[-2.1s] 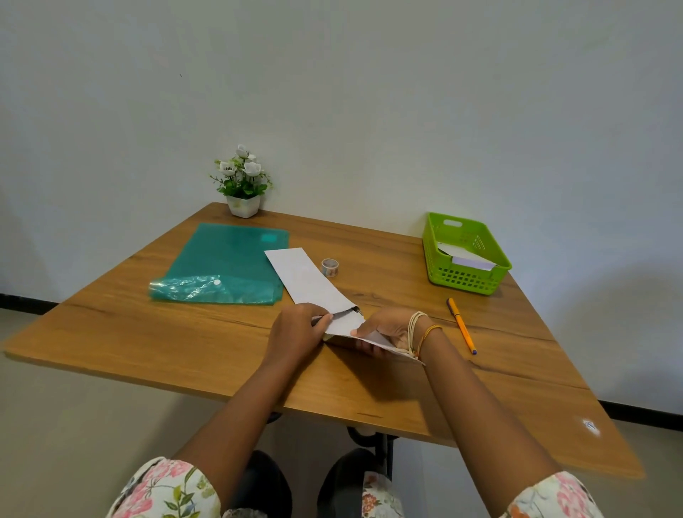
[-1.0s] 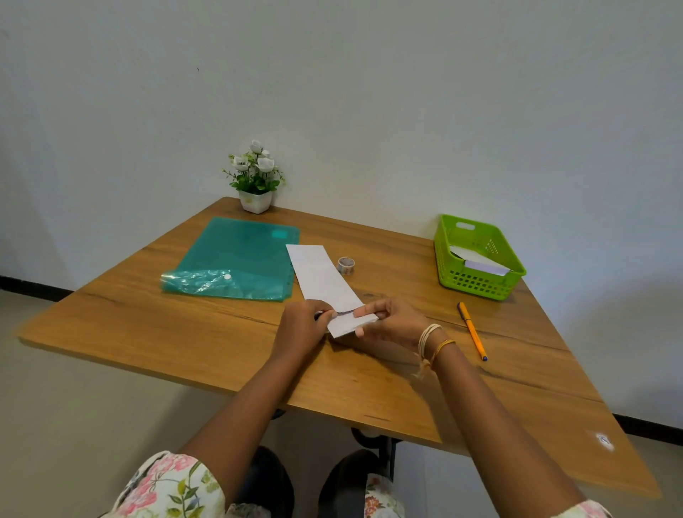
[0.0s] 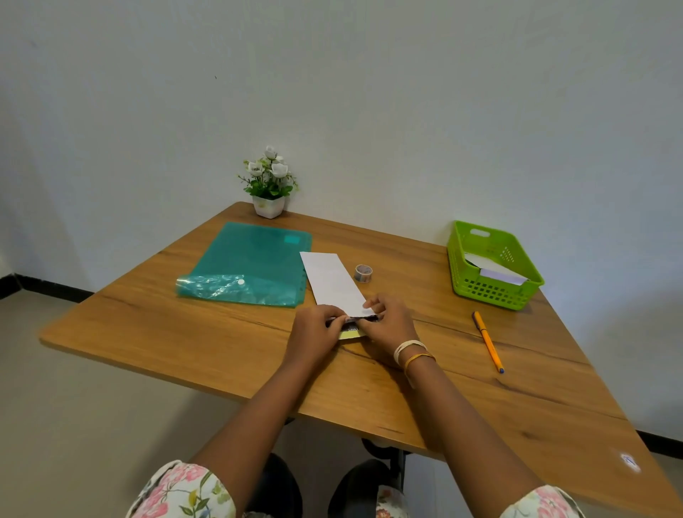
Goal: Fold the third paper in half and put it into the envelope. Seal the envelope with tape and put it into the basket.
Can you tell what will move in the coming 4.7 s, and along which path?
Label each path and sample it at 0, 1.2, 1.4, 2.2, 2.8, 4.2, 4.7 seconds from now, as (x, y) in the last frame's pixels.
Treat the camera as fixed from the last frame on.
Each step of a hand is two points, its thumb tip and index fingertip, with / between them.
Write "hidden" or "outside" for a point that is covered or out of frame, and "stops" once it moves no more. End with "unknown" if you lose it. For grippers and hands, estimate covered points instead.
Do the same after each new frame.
white envelope: (334, 285) (339, 291) (340, 295) (340, 293) (365, 285) (374, 321) (389, 320)
left hand: (344, 315)/(344, 308) (349, 334)/(354, 319) (349, 342)/(350, 320) (349, 345)/(349, 320) (311, 277)/(316, 283) (325, 291)/(323, 295) (344, 287)/(342, 282)
right hand: (357, 322)/(363, 308) (357, 339)/(353, 332) (368, 338)/(365, 328) (357, 322)/(379, 317) (422, 313)/(425, 312) (431, 324)/(425, 318) (362, 279)/(366, 268)

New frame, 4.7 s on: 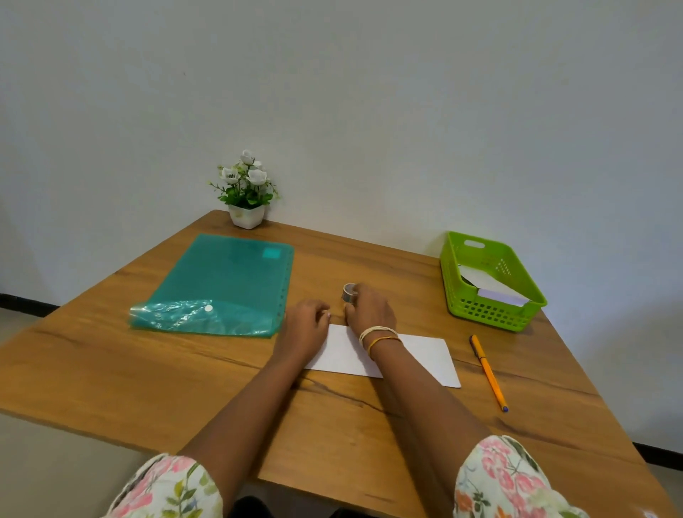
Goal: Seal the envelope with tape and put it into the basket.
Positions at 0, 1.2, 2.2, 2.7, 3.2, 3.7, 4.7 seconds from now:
small roll of tape: (350, 293) (345, 299) (337, 306) stops
small piece of patterned tape: hidden hidden (363, 306) (437, 339) (441, 347) stops
left hand: (327, 311)/(326, 304) (339, 312)/(341, 311) (340, 312)/(336, 305) (404, 341)/(406, 329) (418, 356)/(418, 339) (418, 356)/(418, 341) (414, 357)/(412, 338)
right hand: (348, 301)/(353, 287) (356, 297)/(353, 281) (367, 302)/(368, 299) (436, 337)/(440, 332) (439, 344)/(440, 343) (441, 344)/(443, 337) (447, 367)/(443, 345)

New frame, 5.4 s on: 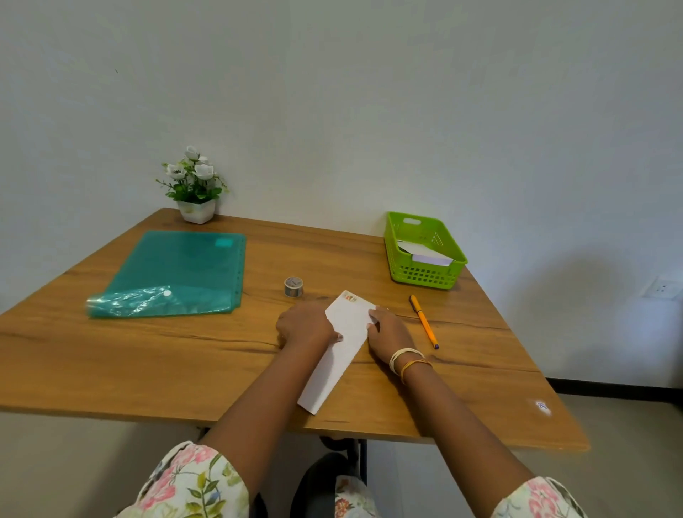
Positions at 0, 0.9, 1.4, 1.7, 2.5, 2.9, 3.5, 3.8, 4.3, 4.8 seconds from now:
white envelope: (336, 347) (378, 290) (424, 243) (424, 239) (421, 247) stops
small roll of tape: (293, 286) (293, 286) (293, 286) (293, 286) (293, 286) (293, 286) (299, 283) (332, 276) (357, 267) (357, 267)
small piece of patterned tape: (350, 297) (354, 243) (410, 210) (407, 218) (400, 236) stops
orange pen: (424, 320) (424, 320) (424, 320) (424, 320) (424, 320) (421, 310) (372, 288) (377, 276) stops
left hand: (339, 337)/(308, 317) (369, 284)/(363, 283) (421, 273)/(420, 279) (425, 253)/(427, 256) (403, 270)/(395, 262) (357, 298)/(362, 292) (307, 289)/(297, 276) (338, 276)/(329, 261) (364, 278)/(345, 248) (254, 291)/(245, 273)
right hand: (371, 323)/(371, 310) (396, 297)/(391, 291) (440, 241)/(442, 245) (439, 243)/(441, 241) (441, 260)/(448, 257) (410, 321)/(424, 319) (370, 291)/(376, 294) (374, 278)/(379, 283) (375, 275)/(385, 279) (363, 298)/(380, 289)

